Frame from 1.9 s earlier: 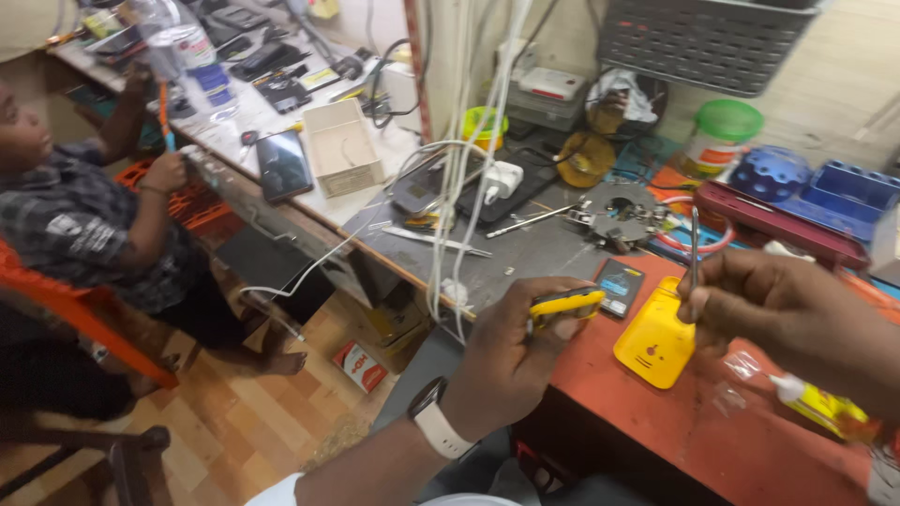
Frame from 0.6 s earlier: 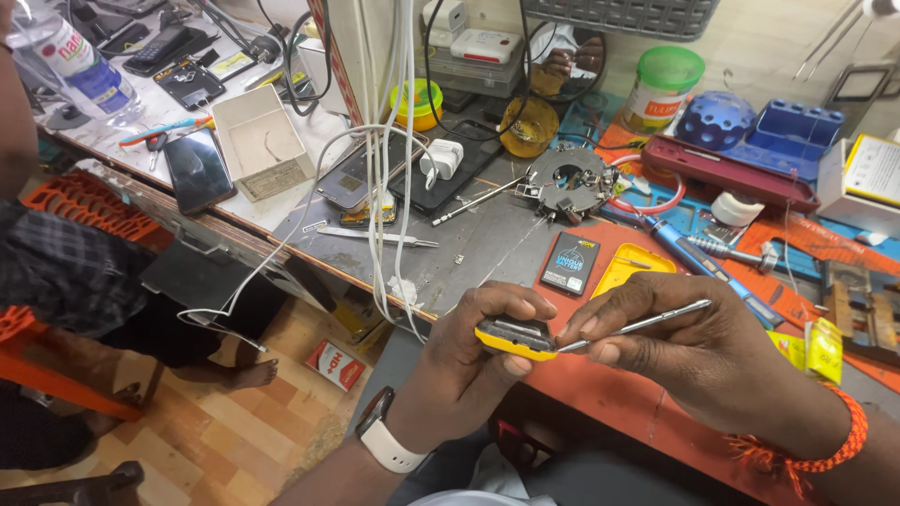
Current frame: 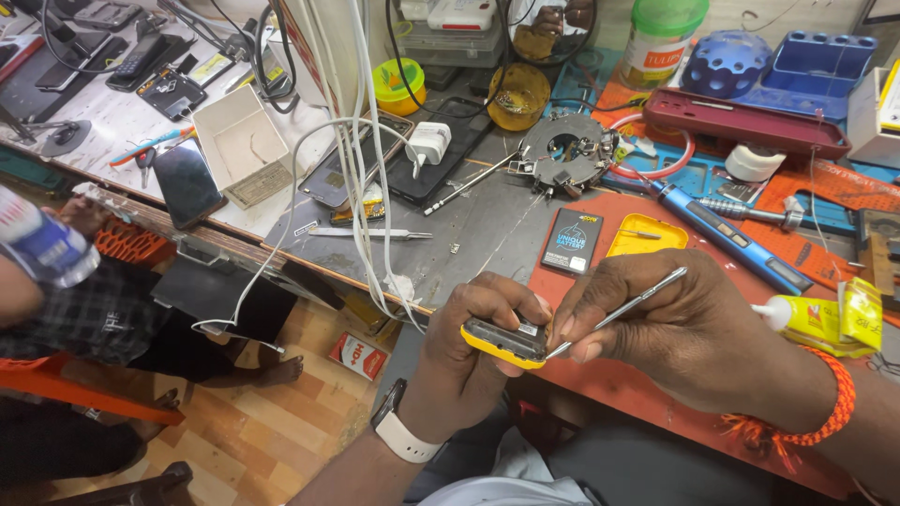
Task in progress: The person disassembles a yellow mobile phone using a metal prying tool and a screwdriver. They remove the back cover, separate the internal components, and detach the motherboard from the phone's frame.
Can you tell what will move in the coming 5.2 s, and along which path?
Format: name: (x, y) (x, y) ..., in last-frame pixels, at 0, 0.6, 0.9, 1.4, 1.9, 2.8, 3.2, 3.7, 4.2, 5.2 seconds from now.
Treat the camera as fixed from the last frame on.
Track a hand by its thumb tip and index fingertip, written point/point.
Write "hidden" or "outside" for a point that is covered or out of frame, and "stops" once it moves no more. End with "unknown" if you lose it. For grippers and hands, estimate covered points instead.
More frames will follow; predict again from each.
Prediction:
yellow keypad mobile phone: (505, 342) (486, 325) (481, 325) (480, 322) (491, 330) (472, 314) (487, 327) (471, 308) (467, 304) (470, 292)
thin metal prying tool: (619, 312) (619, 346) (611, 358) (610, 338) (604, 315) (594, 330) (592, 301) (582, 349) (514, 323) (586, 279)
left hand: (523, 356)/(509, 322) (502, 335)/(495, 310) (495, 335)/(489, 311) (488, 330)/(489, 309) (501, 347)/(500, 316) (483, 324)/(486, 301) (495, 340)/(499, 311) (480, 319)/(486, 298) (474, 314)/(479, 292) (448, 307)/(476, 284)
right hand: (582, 355)/(576, 341) (582, 350)/(559, 339) (567, 350)/(546, 338) (581, 354)/(567, 331) (581, 347)/(571, 334) (565, 344)/(557, 329) (565, 339)/(565, 330) (530, 343)/(537, 327) (519, 338)/(520, 324) (551, 306)/(543, 289)

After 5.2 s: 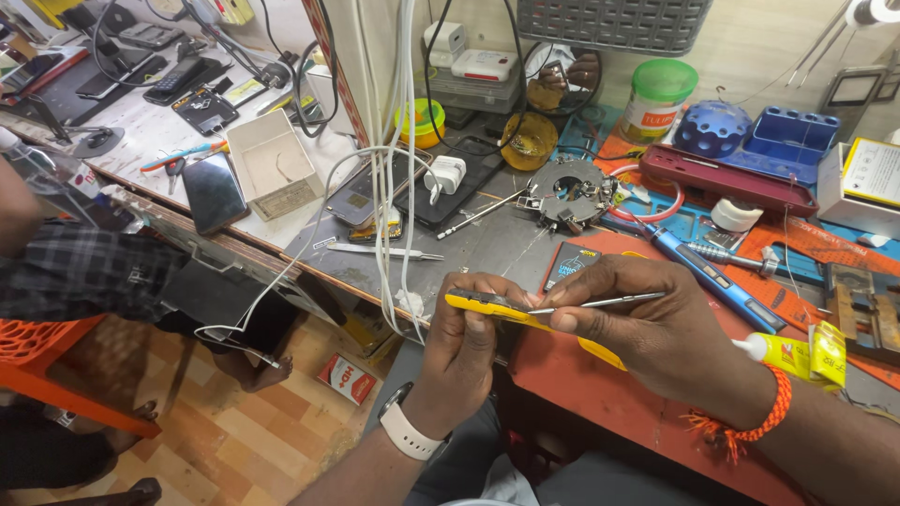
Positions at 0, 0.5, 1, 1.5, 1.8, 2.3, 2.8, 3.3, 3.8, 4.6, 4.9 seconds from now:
yellow keypad mobile phone: (495, 306) (505, 323) (503, 319) (487, 290) (521, 278) (574, 247) (555, 271) (550, 275) (556, 277) stops
thin metal prying tool: (598, 304) (594, 303) (595, 305) (584, 329) (639, 263) (659, 247) (681, 230) (661, 244) (670, 252) (684, 266) (681, 256)
left hand: (475, 317)/(499, 300) (505, 331)/(511, 313) (493, 324)/(509, 306) (479, 297)/(496, 272) (560, 301)/(503, 236) (569, 263)/(579, 218) (534, 275)/(580, 251) (526, 272)/(579, 273) (532, 275)/(581, 283) stops
right hand: (565, 326)/(557, 310) (570, 340)/(566, 330) (557, 339)/(562, 326) (537, 329)/(547, 312) (603, 276)/(591, 275) (665, 217)/(622, 244) (657, 250)/(647, 231) (637, 259)/(626, 241) (631, 274)/(610, 266) (643, 257)/(634, 263) (632, 275)/(613, 269)

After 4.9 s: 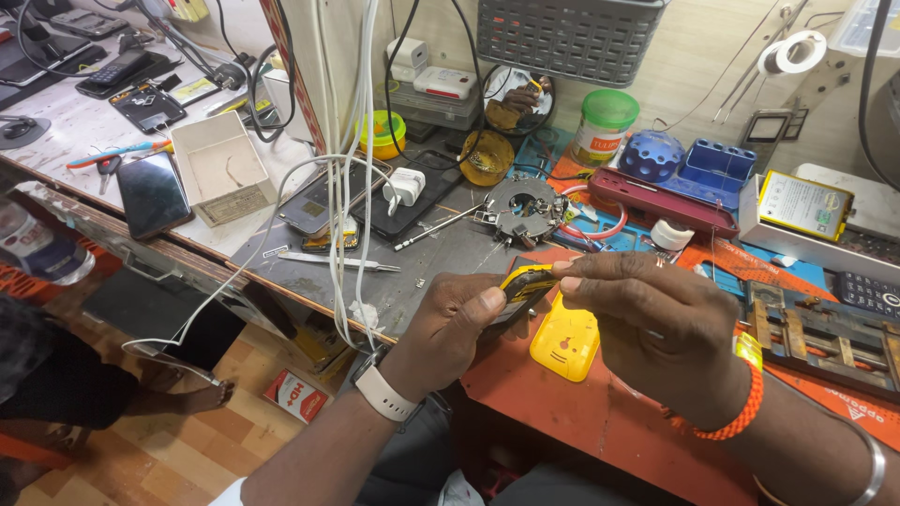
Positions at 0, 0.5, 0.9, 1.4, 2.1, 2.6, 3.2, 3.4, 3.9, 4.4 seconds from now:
yellow keypad mobile phone: (520, 294) (520, 300) (509, 294) (512, 300) (510, 301) (510, 300) (501, 286) (488, 291) (481, 300) (478, 301)
thin metal prying tool: (628, 276) (624, 263) (624, 257) (623, 261) (617, 267) (613, 283) (602, 268) (592, 273) (552, 306) (550, 322)
left hand: (497, 289)/(537, 306) (494, 290)/(535, 312) (484, 290)/(538, 285) (487, 300)/(540, 295) (485, 299)/(542, 306) (491, 298)/(545, 294) (481, 278)/(533, 263) (478, 272)/(496, 231) (462, 259)/(491, 240) (464, 261)/(483, 254)
right hand: (584, 292)/(568, 286) (586, 283)/(589, 265) (592, 273)/(594, 258) (586, 277)/(590, 268) (586, 280)/(590, 272) (571, 288)/(585, 277) (560, 268)/(568, 256) (559, 287)/(567, 267) (526, 321)/(533, 308) (523, 341)/(528, 331)

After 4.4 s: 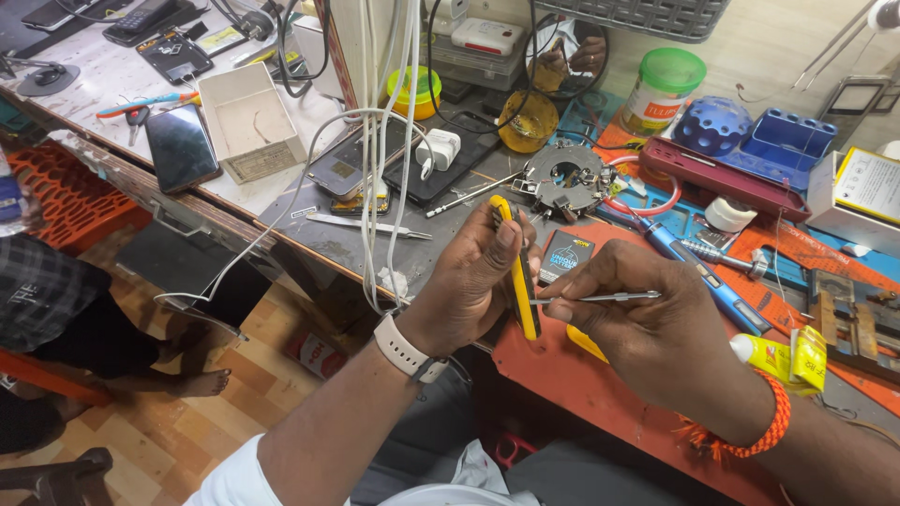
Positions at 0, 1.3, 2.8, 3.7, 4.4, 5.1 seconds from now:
yellow keypad mobile phone: (517, 271) (501, 265) (522, 271) (523, 274) (523, 282) (518, 301)
thin metal prying tool: (595, 298) (557, 368) (766, 188) (860, 140) (813, 193) (768, 220)
smartphone in maroon case with stickers: (724, 179) (724, 179) (736, 150) (769, 139) (703, 188) (645, 231)
left hand: (506, 228)/(524, 222) (479, 204)/(512, 208) (488, 211)/(505, 210) (486, 212)/(508, 214) (491, 212)/(515, 210) (503, 230)/(553, 205)
right hand: (563, 317)/(569, 306) (536, 347)/(528, 334) (742, 171)/(763, 156) (831, 133)/(840, 130) (757, 165)/(761, 161) (712, 190)/(747, 182)

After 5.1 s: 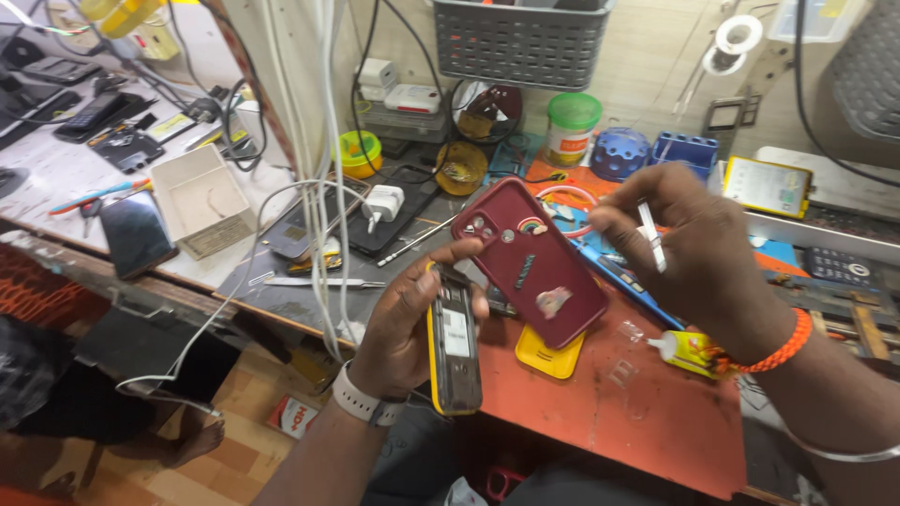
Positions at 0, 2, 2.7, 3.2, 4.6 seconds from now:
yellow keypad mobile phone: (453, 337) (107, 302) (460, 335) (499, 324) (505, 346)
thin metal prying tool: (650, 235) hidden (563, 306) (568, 347) (566, 346)
smartphone in maroon case with stickers: (529, 263) (152, 226) (209, 202) (209, 202) hidden
left hand: (427, 276)/(474, 246) (15, 272)/(67, 249) (427, 271)/(448, 256) (499, 313)/(493, 282) (465, 391)/(447, 340)

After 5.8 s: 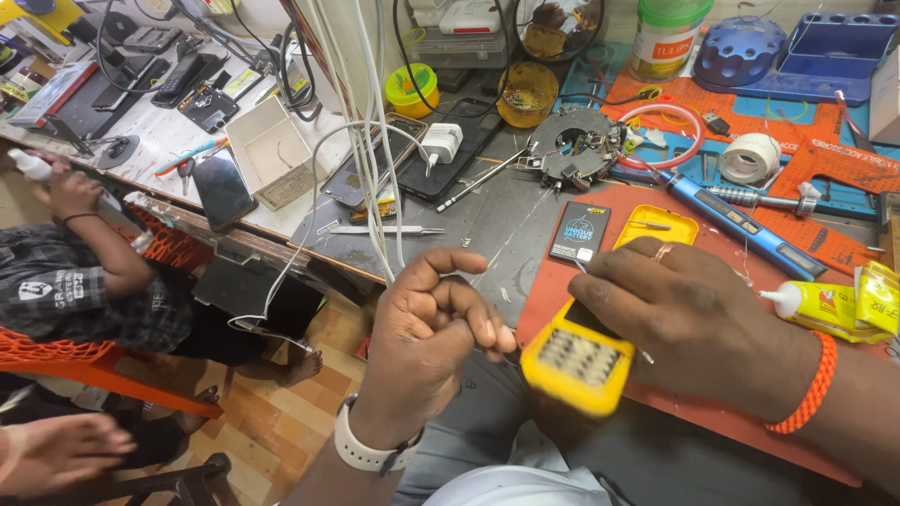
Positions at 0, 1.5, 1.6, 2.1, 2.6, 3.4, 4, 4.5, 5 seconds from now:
yellow keypad mobile phone: (588, 349) (536, 333) (537, 326) (565, 285) (562, 295) (559, 293) (526, 275) (533, 297) (534, 294)
thin metal prying tool: (643, 353) (606, 156) stops
left hand: (481, 318)/(483, 264) (547, 277)/(584, 313) (546, 272)/(585, 310) (572, 308)/(601, 276) (583, 327)/(598, 281) (572, 321)/(589, 286) (536, 302)/(539, 259) (546, 319)/(531, 274) (546, 307)/(522, 278)
right hand: (585, 342)/(578, 281) (581, 321)/(605, 264) (584, 309)/(613, 256) (594, 287)/(635, 253) (589, 315)/(615, 273) (604, 297)/(618, 278) (572, 284)/(594, 237) (587, 285)/(582, 256) (589, 277)/(588, 259)

